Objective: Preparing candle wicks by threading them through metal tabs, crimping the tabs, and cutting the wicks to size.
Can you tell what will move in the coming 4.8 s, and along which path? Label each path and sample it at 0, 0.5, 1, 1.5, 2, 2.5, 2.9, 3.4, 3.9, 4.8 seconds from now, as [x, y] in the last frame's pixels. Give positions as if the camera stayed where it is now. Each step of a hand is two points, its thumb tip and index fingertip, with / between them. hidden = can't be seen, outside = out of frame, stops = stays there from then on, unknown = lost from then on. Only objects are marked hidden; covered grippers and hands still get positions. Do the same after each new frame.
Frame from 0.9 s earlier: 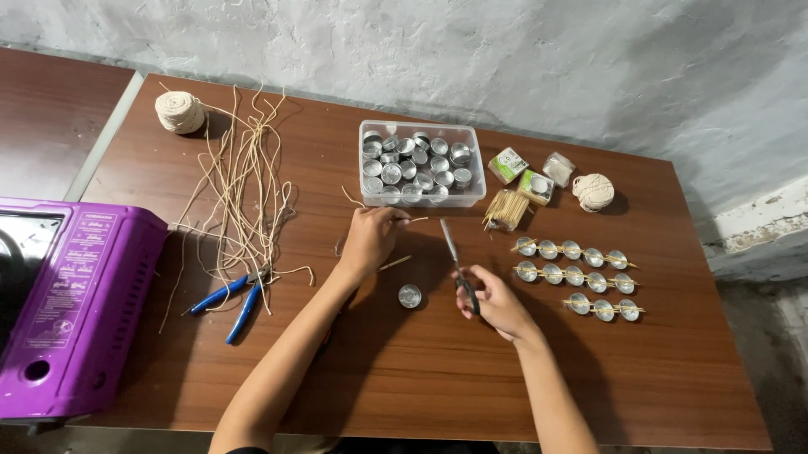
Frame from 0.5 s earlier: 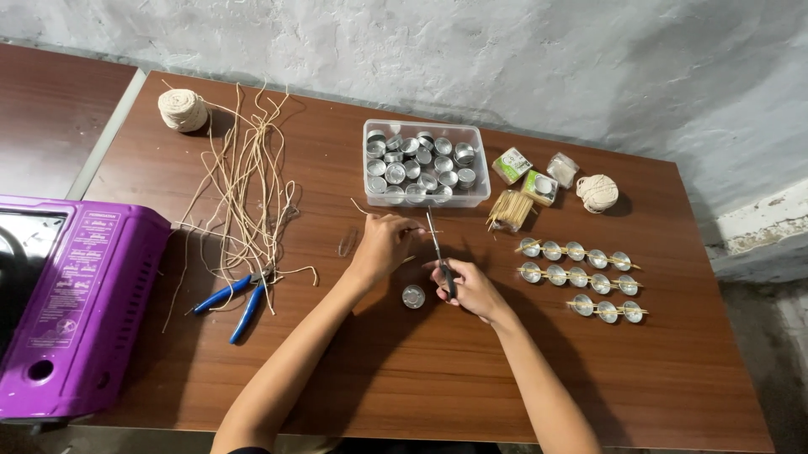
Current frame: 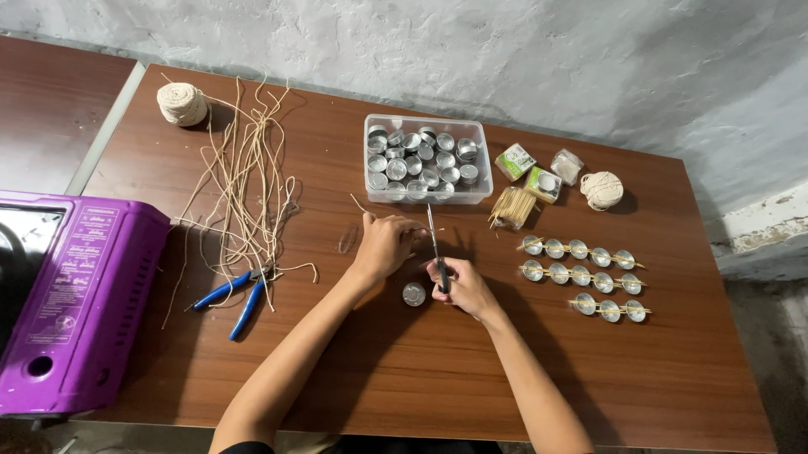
black-handled scissors: [438, 256] [443, 262] [446, 272] [450, 285] [474, 300] stops
short wick piece: hidden hidden hidden [450, 236] [450, 236] [450, 236] [449, 233] [432, 249] [436, 255] hidden
small wooden stick: [409, 256] [409, 256] [409, 256] [409, 256] [409, 256] [404, 267] [412, 248] [426, 262] stops
left hand: [414, 232]/[423, 232] [414, 239]/[423, 239] [416, 242]/[423, 239] [412, 240]/[419, 240] [398, 246]/[395, 237] [387, 268]/[381, 262] [398, 260]/[398, 253] [413, 269]/[414, 266] [416, 270]/[419, 267] [419, 273]/[422, 267]
right hand: [427, 260]/[429, 278] [424, 279]/[428, 287] [432, 284]/[431, 289] [429, 286]/[433, 292] [478, 314]/[479, 284] [471, 266]/[473, 257] [451, 236]/[455, 237] [439, 251]/[438, 251] [440, 256]/[440, 256] [429, 266]/[431, 265]

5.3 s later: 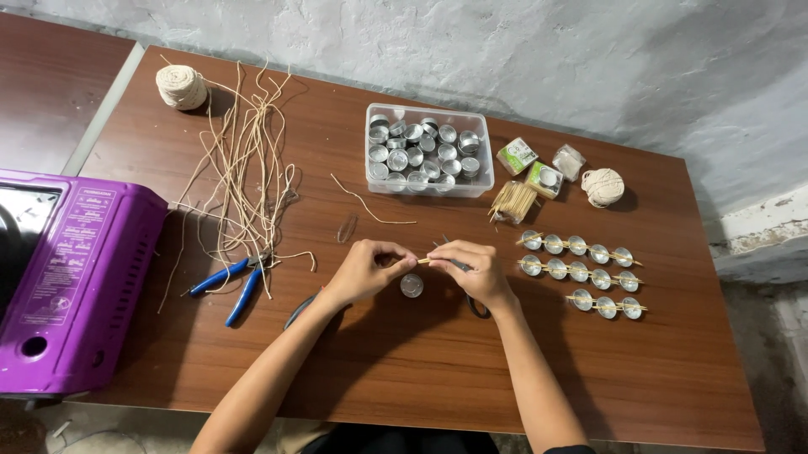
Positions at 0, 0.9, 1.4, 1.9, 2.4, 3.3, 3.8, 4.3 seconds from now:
small wooden stick: [423, 261] [419, 258] [419, 258] [422, 262] [416, 281] stops
left hand: [415, 266]/[416, 259] [412, 258]/[415, 254] [410, 259]/[412, 258] [410, 262]/[408, 259] [402, 281]/[407, 276] [398, 290]/[400, 285] stops
right hand: [430, 258]/[428, 259] [425, 256]/[419, 253] [423, 254]/[417, 256] [432, 263]/[428, 256] [428, 283]/[424, 281] [426, 284]/[420, 285] stops

